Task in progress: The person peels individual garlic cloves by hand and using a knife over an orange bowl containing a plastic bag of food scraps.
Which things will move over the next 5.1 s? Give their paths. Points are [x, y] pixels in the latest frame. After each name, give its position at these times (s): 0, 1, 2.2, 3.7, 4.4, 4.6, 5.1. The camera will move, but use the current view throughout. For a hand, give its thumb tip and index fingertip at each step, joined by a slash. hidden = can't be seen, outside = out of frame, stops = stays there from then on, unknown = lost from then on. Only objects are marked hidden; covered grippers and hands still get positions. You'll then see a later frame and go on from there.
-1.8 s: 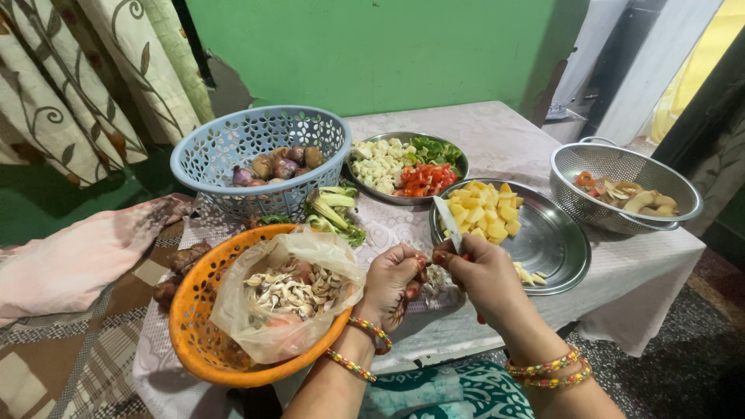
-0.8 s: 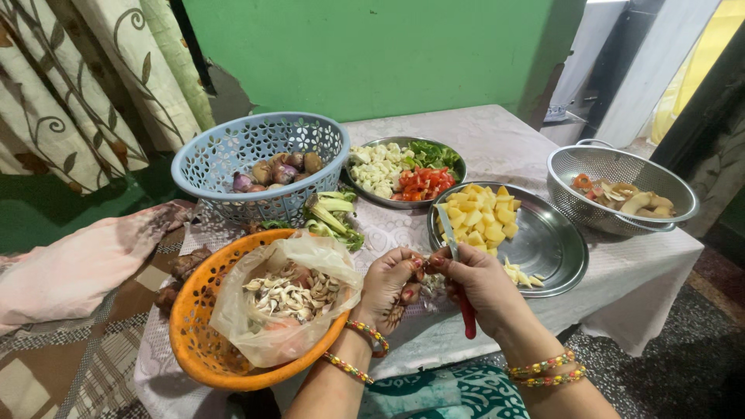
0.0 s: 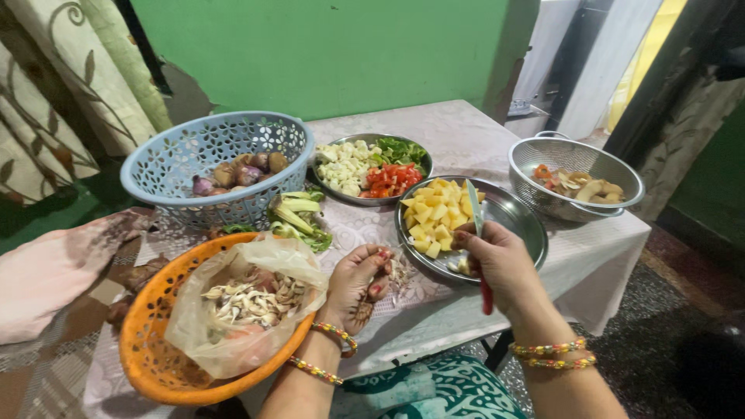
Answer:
red-handled knife: [480, 236] [414, 247] [396, 256] hidden [417, 249] [417, 251] [411, 259]
plump garlic clove: hidden hidden [374, 259] [394, 253] [396, 255] [395, 255] [388, 271]
left hand: [383, 256]/[386, 256] [339, 239]/[361, 240] [357, 247]/[369, 239] [383, 254]/[394, 248] [385, 256]/[394, 252] [385, 257]/[395, 254] [385, 261]/[394, 259]
right hand: [462, 235]/[457, 233] [403, 263]/[418, 273] [381, 262]/[379, 262] [407, 259]/[424, 270] [426, 258]/[413, 250] [425, 260]/[421, 261] [392, 271]/[421, 275]

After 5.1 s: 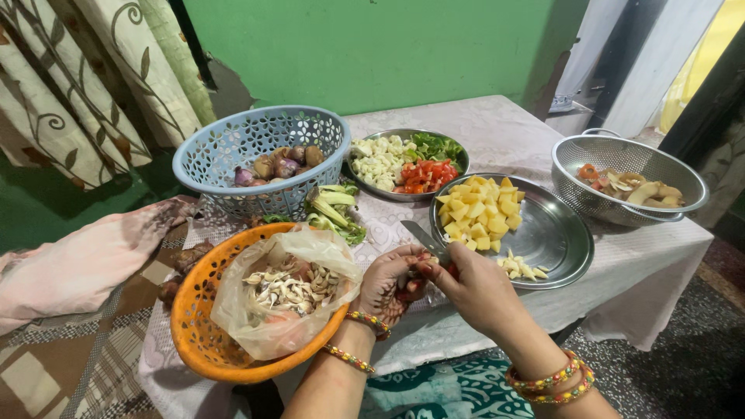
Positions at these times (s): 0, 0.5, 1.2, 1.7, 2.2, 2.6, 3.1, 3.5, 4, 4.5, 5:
red-handled knife: [443, 255] [441, 258] [435, 256] [444, 242] [459, 243] [466, 238] [459, 237] [455, 240] [451, 243] stops
plump garlic clove: [419, 267] [420, 266] [417, 257] [417, 244] [428, 248] [435, 250] [428, 247] [425, 245] [424, 250] stops
left hand: [416, 256]/[425, 255] [424, 260]/[424, 262] [420, 252]/[424, 252] [417, 246]/[422, 243] [421, 249]/[425, 243] [426, 252]/[431, 246] [422, 249]/[423, 245] [416, 245]/[422, 239] [421, 249]/[420, 246] stops
right hand: [424, 267]/[453, 272] [428, 265]/[448, 274] [423, 256]/[439, 280] [432, 244]/[446, 265] [449, 249]/[439, 245] [453, 250]/[447, 242] [440, 249]/[441, 244] [440, 244]/[441, 256] [432, 254]/[449, 267] [438, 256]/[438, 252] [438, 258]/[440, 247]

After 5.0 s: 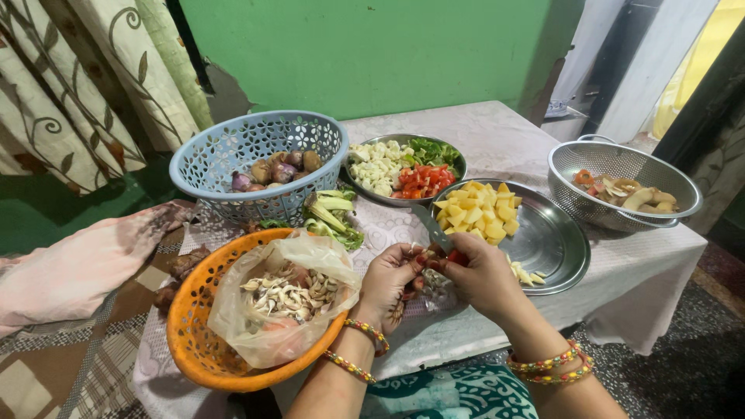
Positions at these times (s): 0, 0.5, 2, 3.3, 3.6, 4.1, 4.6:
red-handled knife: [449, 248] [449, 248] [439, 253] [421, 265] [433, 255] [464, 242] [445, 245]
plump garlic clove: [423, 256] [422, 252] [419, 255] [411, 244] [407, 244] [409, 242] [421, 247]
left hand: [421, 258]/[422, 252] [416, 251]/[419, 250] [417, 254]/[422, 253] [402, 250]/[407, 244] [400, 245]/[403, 240] [401, 244]/[406, 241] [414, 251]/[419, 241]
right hand: [438, 263]/[440, 252] [436, 258]/[449, 264] [437, 262]/[450, 265] [415, 271]/[433, 279] [431, 263]/[447, 275] [457, 246]/[470, 260] [433, 253]/[437, 262]

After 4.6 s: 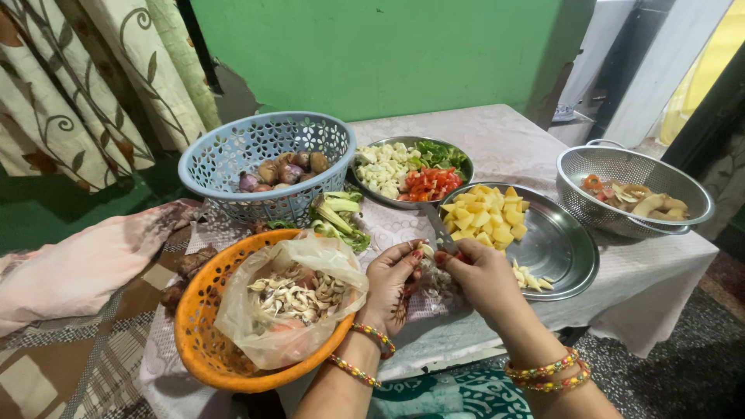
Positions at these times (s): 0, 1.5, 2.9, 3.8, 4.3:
plump garlic clove: [426, 250] [434, 255] stops
left hand: [419, 253]/[424, 244] [423, 257]/[430, 250] [434, 267]/[437, 264] [413, 256]/[423, 261] [429, 262]/[434, 263]
right hand: [438, 256]/[442, 266] [449, 254]/[444, 261] [453, 262]/[441, 260] [442, 268]/[435, 262] [445, 260]/[442, 260]

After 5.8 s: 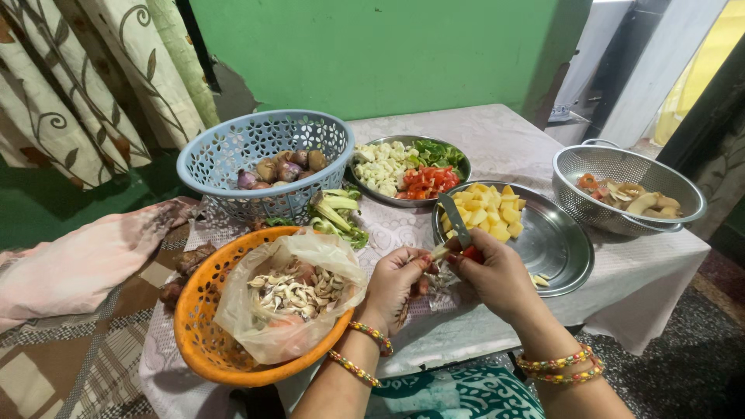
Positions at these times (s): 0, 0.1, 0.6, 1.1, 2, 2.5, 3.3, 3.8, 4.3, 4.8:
red-handled knife: [467, 242] [467, 243] [465, 245] [451, 253] [508, 233] [556, 252] [472, 242] [441, 249] [413, 263] [458, 247]
plump garlic clove: [435, 253] [436, 253] [436, 258] [430, 262] [492, 232] hidden hidden hidden hidden hidden
slender garlic clove: hidden hidden hidden hidden hidden hidden hidden [402, 251] [415, 252] [430, 253]
left hand: [426, 260]/[431, 257] [426, 260]/[432, 257] [424, 262]/[430, 260] [422, 260]/[427, 257] [419, 254]/[422, 251] [424, 256]/[425, 251] [420, 254]/[417, 252] [371, 245]/[404, 236] [371, 246]/[410, 234] [421, 252]/[422, 249]
right hand: [454, 259]/[452, 251] [455, 258]/[450, 248] [454, 261]/[453, 252] [438, 258]/[442, 273] [498, 230]/[489, 238] [536, 257]/[552, 269] [456, 253]/[466, 261] [430, 263]/[434, 260] [407, 281]/[415, 274] [445, 254]/[444, 261]

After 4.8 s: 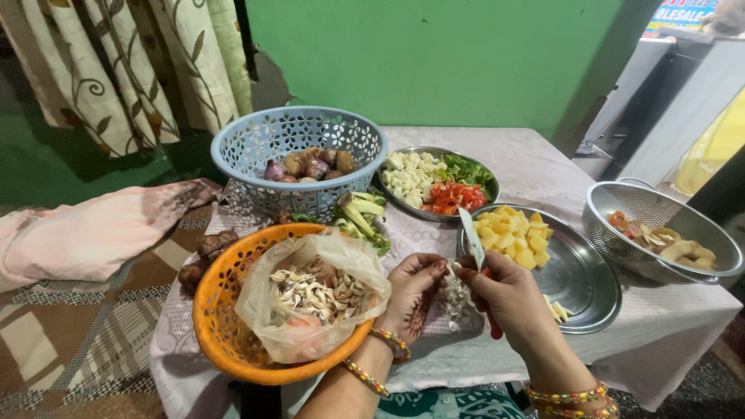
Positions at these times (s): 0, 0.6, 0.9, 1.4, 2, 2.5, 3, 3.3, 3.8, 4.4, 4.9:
right hand: [466, 270]/[464, 277] [469, 279]/[464, 271] [469, 283]/[470, 276] [468, 284]/[471, 276] [470, 275]/[461, 273] [477, 272]/[470, 265] [465, 277]/[478, 288] [464, 281]/[466, 270] [464, 284]/[474, 274] [469, 274]/[463, 275] [470, 276]/[475, 284]

